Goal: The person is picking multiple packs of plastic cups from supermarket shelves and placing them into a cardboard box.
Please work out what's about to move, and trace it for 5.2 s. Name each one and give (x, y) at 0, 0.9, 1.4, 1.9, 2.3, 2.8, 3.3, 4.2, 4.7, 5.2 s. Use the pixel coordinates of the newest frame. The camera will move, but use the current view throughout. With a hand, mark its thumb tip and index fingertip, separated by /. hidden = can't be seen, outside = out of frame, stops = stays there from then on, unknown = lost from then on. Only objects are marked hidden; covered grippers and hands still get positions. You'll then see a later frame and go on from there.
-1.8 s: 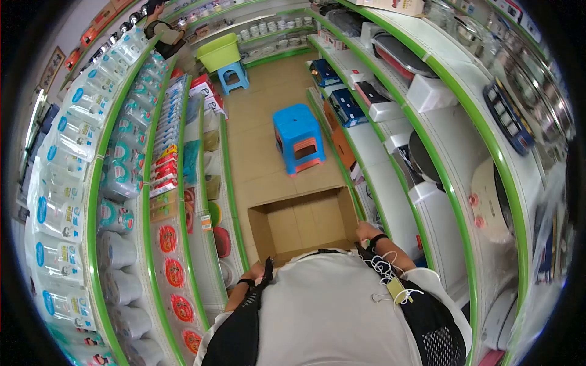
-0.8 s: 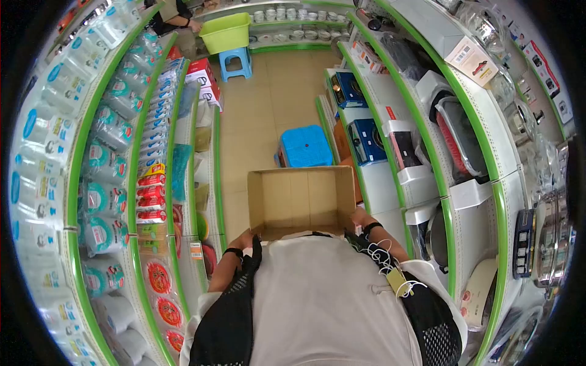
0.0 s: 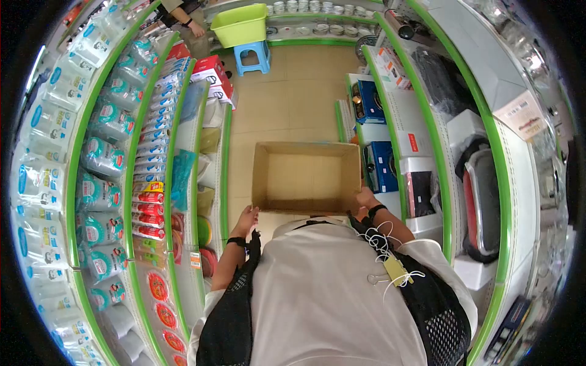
open cardboard box: (307, 178) (312, 157) (312, 157) (312, 157) (312, 157) (323, 163) (321, 165) (312, 171) (305, 157) (305, 157)
left hand: (258, 207)/(258, 206) (256, 255)/(257, 253) (258, 312)/(262, 310) (246, 324)/(249, 322) (258, 329)/(260, 327) (254, 325)/(256, 323) (255, 329)/(258, 327) (244, 317)/(248, 320) (244, 307)/(249, 310) (237, 300)/(240, 299)
right hand: (352, 192)/(353, 194) (321, 160)/(315, 152) (293, 199)/(293, 192) (290, 186)/(296, 178) (279, 205)/(278, 196) (318, 208)/(319, 201) (306, 192)/(305, 186) (340, 210)/(341, 207) (308, 187)/(308, 184) (292, 179)/(300, 182)

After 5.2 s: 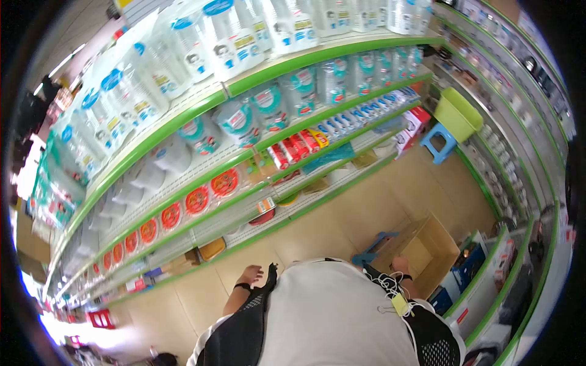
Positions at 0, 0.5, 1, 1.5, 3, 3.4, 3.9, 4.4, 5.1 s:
teal-labelled plastic cup pack: (238, 122) (238, 122) (238, 122) (237, 126) (438, 253) (396, 262) (392, 264) stops
teal-labelled plastic cup pack: (201, 135) (201, 135) (201, 135) (209, 140) (328, 190) (322, 202) (336, 207) (407, 225) (422, 273)
left hand: (260, 264)/(262, 265) (240, 218)/(243, 215) (202, 150)/(186, 149) (211, 142)/(190, 133) (331, 206)/(322, 190) (324, 214)/(316, 199) (338, 221)/(331, 207) (404, 235)/(402, 216) (377, 228)/(373, 224)
right hand: (394, 252)/(393, 258) (406, 239)/(405, 246) (353, 167)/(353, 167) (242, 134)/(251, 108) (442, 253)/(439, 256) (400, 257)/(398, 262) (391, 265)/(393, 264) (431, 249)/(434, 235) (421, 280)/(429, 266)

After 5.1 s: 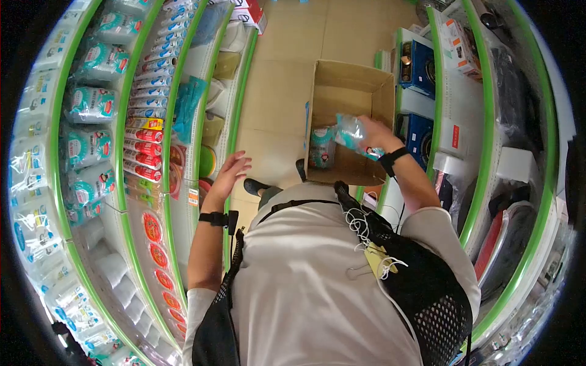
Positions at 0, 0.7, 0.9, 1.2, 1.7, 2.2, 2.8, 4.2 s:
teal-labelled plastic cup pack: (358, 136) (344, 155) (342, 157) hidden hidden hidden hidden (351, 156)
teal-labelled plastic cup pack: (83, 212) (83, 212) (83, 212) (83, 212) (83, 212) (88, 226) (101, 258) (359, 98)
left hand: (244, 158)/(245, 150) (217, 213)/(220, 209) (209, 212)/(211, 209) (146, 220)/(147, 214) (94, 219)/(89, 225) (85, 223)/(79, 224) (108, 262)/(101, 249) (143, 181)/(116, 182)
right hand: (362, 145)/(361, 120) (353, 161)/(342, 144) (344, 155)/(341, 136) (338, 111)/(336, 99) (278, 118)/(278, 106) (225, 152)/(224, 139) (110, 256)/(93, 232) (350, 104)/(377, 99)

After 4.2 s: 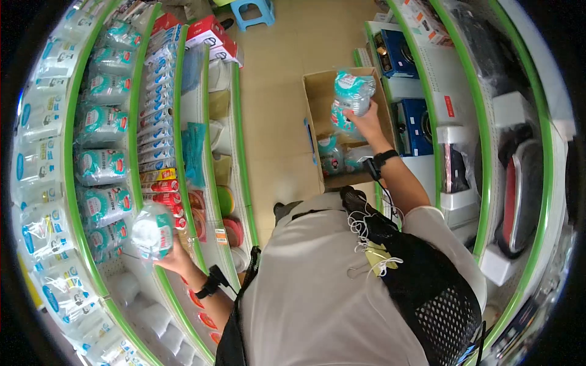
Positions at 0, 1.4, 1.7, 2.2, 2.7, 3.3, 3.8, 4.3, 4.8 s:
teal-labelled plastic cup pack: (352, 101) (322, 109) stops
teal-labelled plastic cup pack: (152, 231) (335, 116) (354, 123) (357, 136) stops
teal-labelled plastic cup pack: hidden hidden hidden hidden hidden hidden hidden (133, 279) (147, 229)
left hand: (172, 227)/(145, 234) (321, 137)/(296, 121) (312, 162)/(297, 152) (300, 174)/(289, 166) (203, 199)/(199, 188) (113, 258)/(107, 260) (119, 257)/(113, 258) (134, 282)/(127, 278) (113, 250)/(106, 247)
right hand: (345, 109)/(367, 97) (349, 121)/(341, 91) (359, 121)/(354, 106) (354, 127)/(349, 119) (347, 127)/(345, 106) (297, 102)/(296, 84) (160, 184)/(150, 167) (137, 275)/(126, 253) (162, 242)/(145, 206)

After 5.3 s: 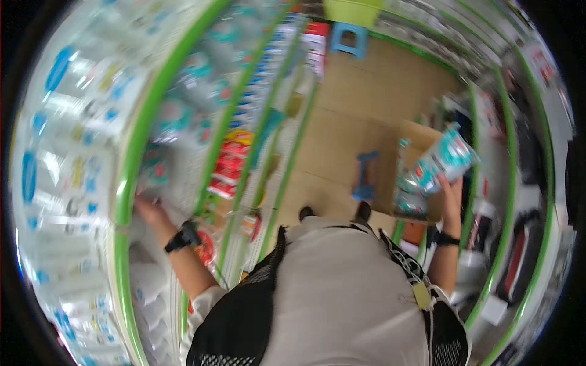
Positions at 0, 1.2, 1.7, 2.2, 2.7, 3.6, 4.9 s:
teal-labelled plastic cup pack: (441, 161) (405, 164) (411, 159) stops
teal-labelled plastic cup pack: hidden (300, 222) (376, 177) (422, 179) (416, 203) stops
teal-labelled plastic cup pack: (180, 124) (180, 124) (180, 124) (180, 124) (180, 124) (172, 120) (413, 190)
left hand: (129, 191)/(133, 183) (310, 215)/(305, 207) (393, 166)/(384, 163) (422, 170)/(413, 169) (357, 178)/(357, 177) (191, 125)/(160, 133) (131, 136)/(128, 128)
right hand: (440, 172)/(448, 161) (420, 155)/(419, 149) (422, 155)/(423, 142) (440, 185)/(439, 167) (426, 209)/(421, 189) (420, 176)/(424, 161) (413, 216)/(419, 192)

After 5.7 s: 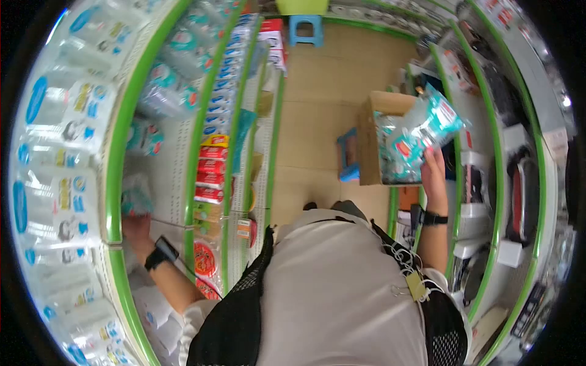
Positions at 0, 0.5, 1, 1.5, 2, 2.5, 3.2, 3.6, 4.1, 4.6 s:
teal-labelled plastic cup pack: (424, 128) (431, 117) (403, 144) stops
teal-labelled plastic cup pack: (136, 196) (166, 197) (302, 140) (406, 112) (414, 104) (405, 117) (406, 116) (397, 116) (392, 114) (392, 114)
teal-labelled plastic cup pack: (145, 136) (145, 136) (145, 136) (145, 136) (145, 136) (145, 136) (145, 136) (147, 137) (196, 168) (303, 118)
left hand: (123, 201)/(125, 193) (141, 208)/(149, 195) (265, 155)/(269, 150) (390, 120)/(382, 121) (380, 127)/(368, 127) (323, 175)/(321, 173) (172, 165)/(162, 171) (139, 129)/(120, 134) (173, 173)/(190, 164) (170, 136)/(165, 134)
right hand: (430, 147)/(427, 135) (430, 132)/(446, 117) (411, 150)/(408, 130) (421, 118)/(409, 103) (415, 114)/(413, 94) (410, 122)/(407, 105) (416, 126)/(418, 113) (411, 131)/(417, 118) (321, 116)/(316, 95) (316, 127)/(309, 102)

